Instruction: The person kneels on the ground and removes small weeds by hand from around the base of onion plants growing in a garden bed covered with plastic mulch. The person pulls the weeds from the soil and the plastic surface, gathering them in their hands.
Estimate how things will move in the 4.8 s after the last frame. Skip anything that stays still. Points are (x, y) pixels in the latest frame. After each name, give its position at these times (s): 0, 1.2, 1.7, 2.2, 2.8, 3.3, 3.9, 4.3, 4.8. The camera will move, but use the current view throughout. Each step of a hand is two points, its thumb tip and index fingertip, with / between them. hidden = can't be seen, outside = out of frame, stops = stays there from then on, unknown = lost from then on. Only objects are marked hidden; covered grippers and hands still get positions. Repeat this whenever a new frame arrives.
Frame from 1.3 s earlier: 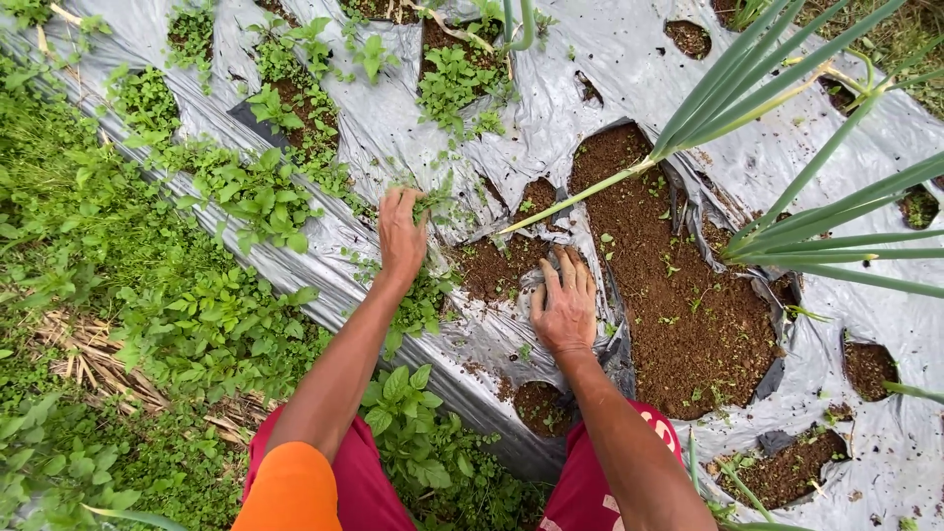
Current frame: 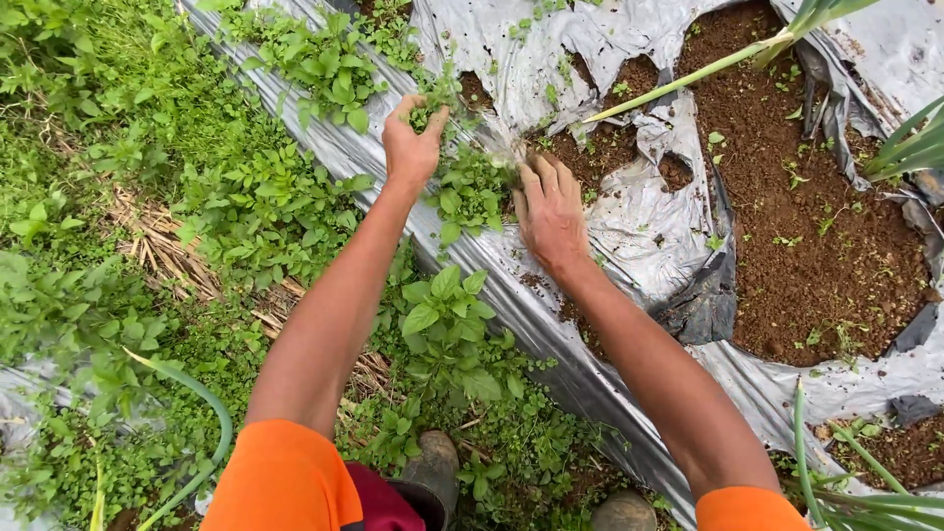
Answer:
bunch of green weeds: (434, 100) (454, 185) (446, 173) (468, 173) (508, 198) (492, 193) (490, 199) (489, 199) (502, 199)
left hand: (449, 114)/(440, 109) (456, 204)/(457, 192) (443, 194)/(439, 172) (430, 176)/(414, 163) (471, 191)/(467, 167) (446, 171)/(452, 163) (435, 191)/(444, 186) (433, 194)/(441, 200) (489, 216)/(484, 179)
right hand: (513, 192)/(518, 165) (466, 228)/(471, 187) (479, 195)/(473, 178) (492, 191)/(492, 164) (540, 219)/(536, 178) (525, 217)/(520, 182) (518, 225)/(522, 174) (521, 220)/(518, 176) (523, 217)/(522, 177)

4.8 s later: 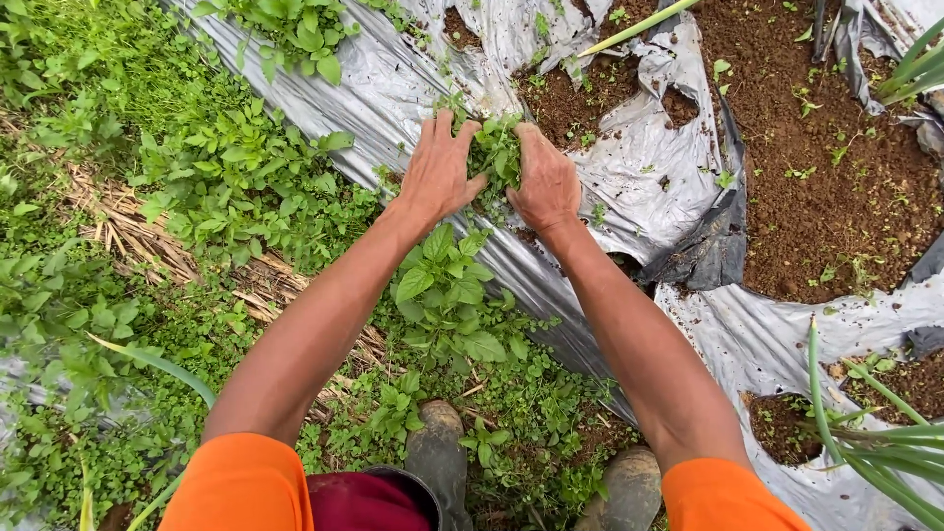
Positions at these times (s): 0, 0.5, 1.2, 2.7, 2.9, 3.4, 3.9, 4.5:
bunch of green weeds: (496, 152) (493, 151) (473, 135) (492, 140) (501, 143) (507, 152) (545, 257) (563, 267)
left hand: (483, 171)/(475, 131) (472, 168)/(473, 133) (434, 138)/(417, 103) (464, 161)/(461, 126) (475, 162)/(468, 137) (474, 180)/(493, 134) (536, 265)/(539, 225) (539, 300)/(550, 246)
right hand: (518, 173)/(516, 126) (520, 174)/(509, 128) (521, 177)/(515, 127) (525, 177)/(523, 126) (526, 177)/(520, 129) (532, 199)/(525, 161) (569, 306)/(565, 238) (589, 305)/(583, 257)

